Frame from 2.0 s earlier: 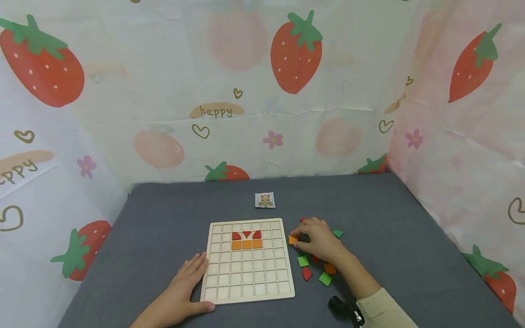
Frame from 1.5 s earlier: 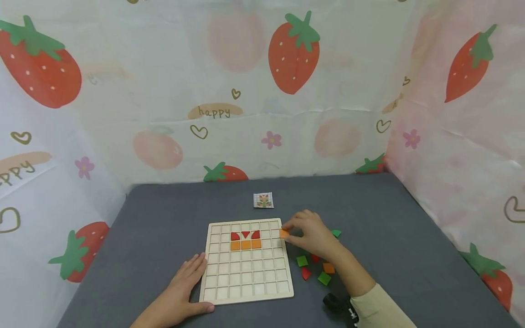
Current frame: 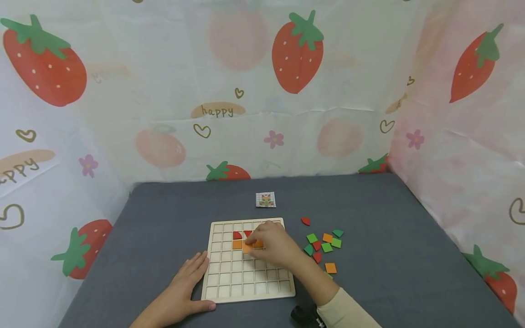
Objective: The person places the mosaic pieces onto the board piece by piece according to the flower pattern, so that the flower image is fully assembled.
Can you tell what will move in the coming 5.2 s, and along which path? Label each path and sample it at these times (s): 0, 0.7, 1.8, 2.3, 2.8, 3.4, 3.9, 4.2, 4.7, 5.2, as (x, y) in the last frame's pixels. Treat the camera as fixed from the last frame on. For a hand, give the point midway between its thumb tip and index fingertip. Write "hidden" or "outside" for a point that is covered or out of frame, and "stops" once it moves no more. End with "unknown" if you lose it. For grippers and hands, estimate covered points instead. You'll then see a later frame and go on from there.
right hand: (245, 243) (245, 247) (244, 249) (245, 249) (250, 238) (283, 222) (301, 226) (307, 231) (300, 244) (299, 245)

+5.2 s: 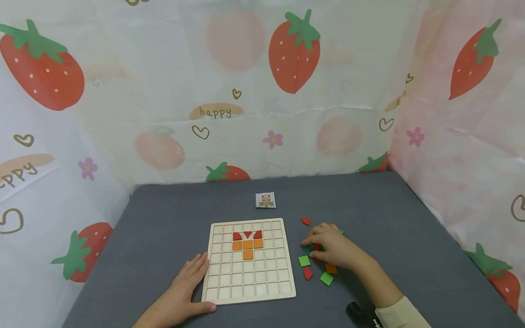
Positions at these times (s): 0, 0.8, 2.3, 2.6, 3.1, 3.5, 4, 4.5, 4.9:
dark green quarter-circle tile: (308, 250) (310, 250) (304, 243) (295, 239) (283, 235) (270, 237) (253, 239) (239, 246) (237, 251)
right hand: (299, 245) (301, 247) (296, 240) (288, 236) (274, 233) (263, 235) (246, 238) (234, 244) (233, 246)

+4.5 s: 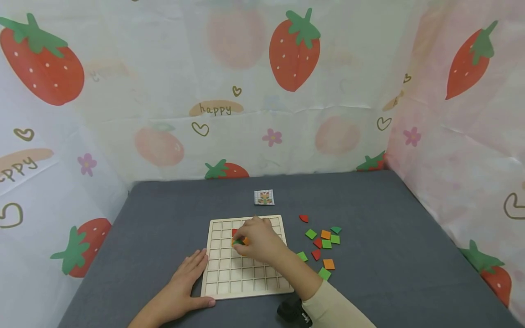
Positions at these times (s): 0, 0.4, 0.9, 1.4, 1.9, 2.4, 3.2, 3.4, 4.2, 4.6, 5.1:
right hand: (233, 240) (232, 243) (232, 245) (232, 245) (232, 246) (235, 245) (235, 248) (234, 247) (235, 247) (247, 231) (293, 214)

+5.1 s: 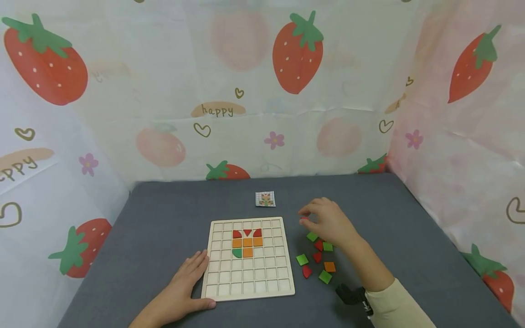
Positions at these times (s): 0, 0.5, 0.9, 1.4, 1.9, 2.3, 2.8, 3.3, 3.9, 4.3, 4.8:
right hand: (294, 216) (318, 218) (326, 221) (327, 226) (328, 228) (328, 228) (330, 232) (329, 232) (328, 235) (327, 233) (318, 228)

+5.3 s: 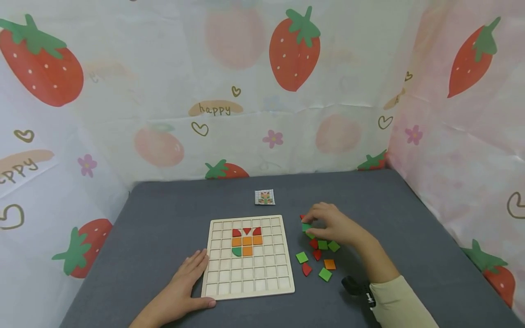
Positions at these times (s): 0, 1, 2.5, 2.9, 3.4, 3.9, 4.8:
dark green quarter-circle tile: (306, 227) (267, 238) (257, 249) stops
right hand: (299, 224) (263, 234) (253, 244) (253, 245) (254, 244) (254, 242) (285, 215)

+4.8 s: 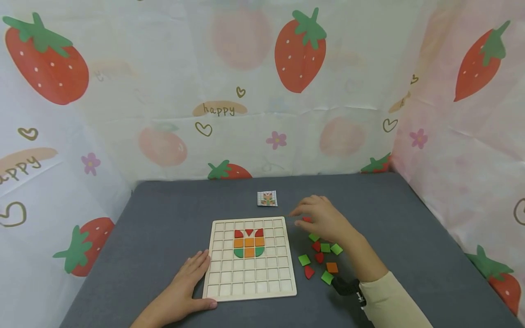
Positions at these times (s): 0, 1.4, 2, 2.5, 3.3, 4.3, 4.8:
light green square tile: (336, 249) (336, 250) (336, 251) (338, 250) (321, 228) (254, 243) (250, 255)
right hand: (288, 218) (326, 244) (326, 246) (326, 246) (313, 227) (250, 239) (246, 250)

